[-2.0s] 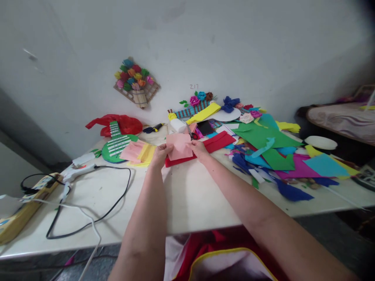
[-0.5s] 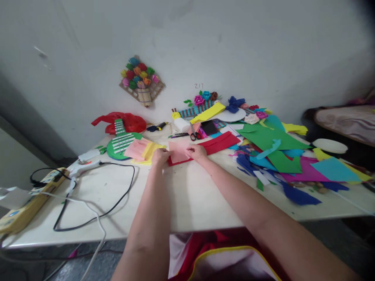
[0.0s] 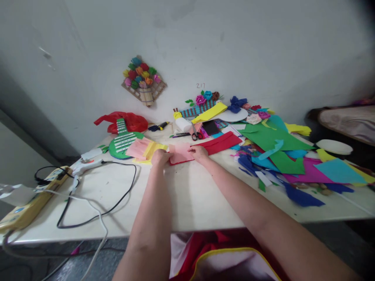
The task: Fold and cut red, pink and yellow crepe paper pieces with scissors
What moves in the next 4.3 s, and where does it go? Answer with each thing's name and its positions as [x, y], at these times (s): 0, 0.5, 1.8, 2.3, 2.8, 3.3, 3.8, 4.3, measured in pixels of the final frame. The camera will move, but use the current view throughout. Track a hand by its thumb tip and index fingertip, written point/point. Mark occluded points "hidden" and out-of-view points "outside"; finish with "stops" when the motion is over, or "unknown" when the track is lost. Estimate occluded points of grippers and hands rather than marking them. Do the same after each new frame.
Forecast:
pink crepe paper square: [181, 153] [181, 153] [180, 154] [181, 153] [182, 147] [193, 139] [196, 138] [192, 140]
left hand: [173, 155]/[168, 157] [173, 156]/[167, 158] [173, 156]/[166, 157] [172, 153]/[169, 154] [174, 146]/[169, 151] [174, 149]/[168, 148] [175, 147]/[168, 146] [175, 147]/[169, 145]
right hand: [190, 153]/[187, 151] [189, 152]/[187, 152] [189, 153]/[186, 153] [188, 152]/[186, 152] [189, 149]/[188, 148] [198, 143]/[196, 141] [196, 140]/[195, 133] [189, 144]/[188, 136]

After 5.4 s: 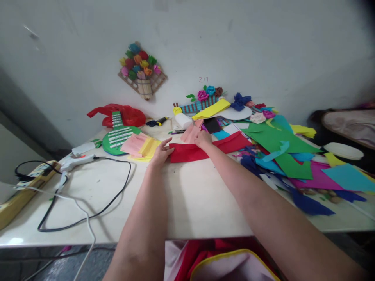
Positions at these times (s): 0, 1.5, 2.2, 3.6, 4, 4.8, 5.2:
left hand: [177, 148]/[172, 138] [180, 151]/[173, 137] [181, 151]/[179, 143] [177, 147]/[177, 146] [176, 150]/[176, 141] stops
right hand: [195, 138]/[193, 136] [184, 137]/[185, 138] [184, 137]/[185, 139] [191, 144]/[186, 144] [187, 145]/[186, 148] [186, 144]/[184, 140] [187, 144]/[187, 144]

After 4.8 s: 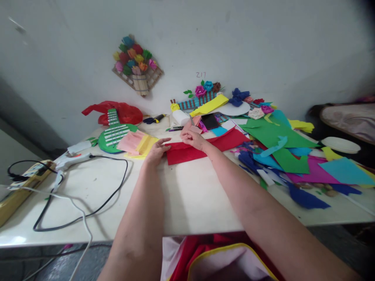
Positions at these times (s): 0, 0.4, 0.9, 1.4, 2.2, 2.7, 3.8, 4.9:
pink crepe paper square: [189, 130] [189, 130] [189, 130] [189, 130] [189, 130] [189, 130] hidden [178, 144]
left hand: [173, 147]/[171, 139] [173, 146]/[171, 138] [174, 144]/[173, 142] [170, 146]/[167, 149] unknown
right hand: [184, 141]/[182, 137] [185, 141]/[185, 141] [184, 140]/[184, 141] [179, 143]/[177, 138] [175, 157]/[169, 149] [188, 143]/[185, 144] unknown

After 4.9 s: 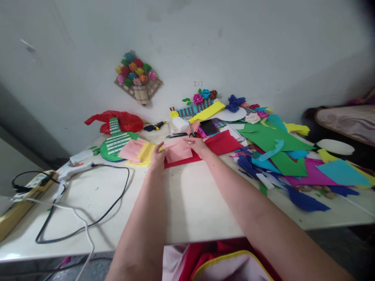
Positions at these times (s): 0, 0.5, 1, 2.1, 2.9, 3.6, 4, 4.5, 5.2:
pink crepe paper square: [178, 151] [178, 150] [175, 152] [175, 156] [175, 157] [175, 157] [176, 157] [180, 157] [173, 160]
left hand: [169, 148]/[165, 143] [167, 147]/[163, 141] [153, 144]/[159, 142] [150, 142]/[158, 138] [159, 154]/[157, 150] unknown
right hand: [186, 146]/[183, 138] [186, 145]/[183, 137] [184, 150]/[181, 143] [184, 153]/[179, 146] [185, 154]/[179, 146] [185, 154]/[179, 146] [183, 154]/[178, 146] [184, 154]/[176, 148] [185, 148]/[186, 144]

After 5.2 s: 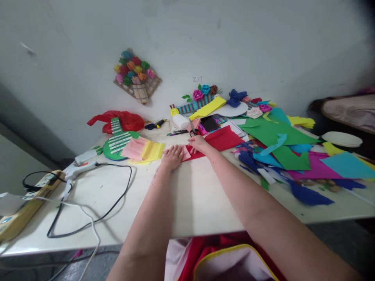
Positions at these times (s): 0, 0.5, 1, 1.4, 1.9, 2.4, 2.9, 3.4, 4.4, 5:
left hand: [182, 154]/[183, 148] [183, 155]/[184, 150] [173, 155]/[173, 148] [163, 155]/[162, 146] [185, 142]/[184, 138] [179, 145]/[177, 142] [177, 157]/[177, 151] [165, 150]/[161, 143] [180, 159]/[184, 152] [184, 159]/[186, 153]
right hand: [186, 145]/[187, 141] [185, 141]/[182, 136] [173, 152]/[175, 146] [174, 156]/[176, 148] [176, 159]/[173, 147] [179, 157]/[176, 147] [178, 155]/[176, 147] [176, 154]/[176, 148] [179, 155]/[178, 147] [190, 149]/[190, 143]

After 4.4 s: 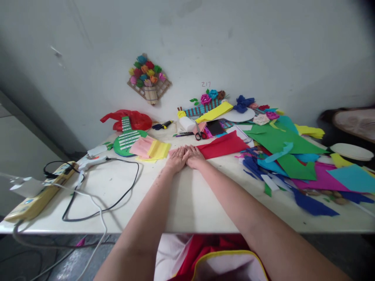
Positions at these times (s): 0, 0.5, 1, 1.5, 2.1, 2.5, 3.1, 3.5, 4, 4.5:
yellow crepe paper square: [159, 150] [159, 150] [159, 150] [159, 150] [159, 150] [159, 150] [161, 148] [159, 140] [193, 141] [191, 148]
left hand: [185, 159]/[189, 153] [189, 159]/[191, 154] [189, 158]/[189, 153] [189, 157]/[184, 148] [171, 147]/[167, 138] [152, 150]/[147, 150] [153, 149]/[147, 148] [155, 140]/[155, 141] [184, 140]/[181, 142] [184, 145]/[178, 139]
right hand: [184, 156]/[183, 148] [195, 150]/[195, 145] [193, 149]/[193, 142] [189, 152]/[189, 147] [184, 156]/[183, 149] [184, 156]/[183, 149] [184, 153]/[183, 147] [182, 152]/[182, 146] [198, 135]/[194, 138] [194, 142]/[196, 140]

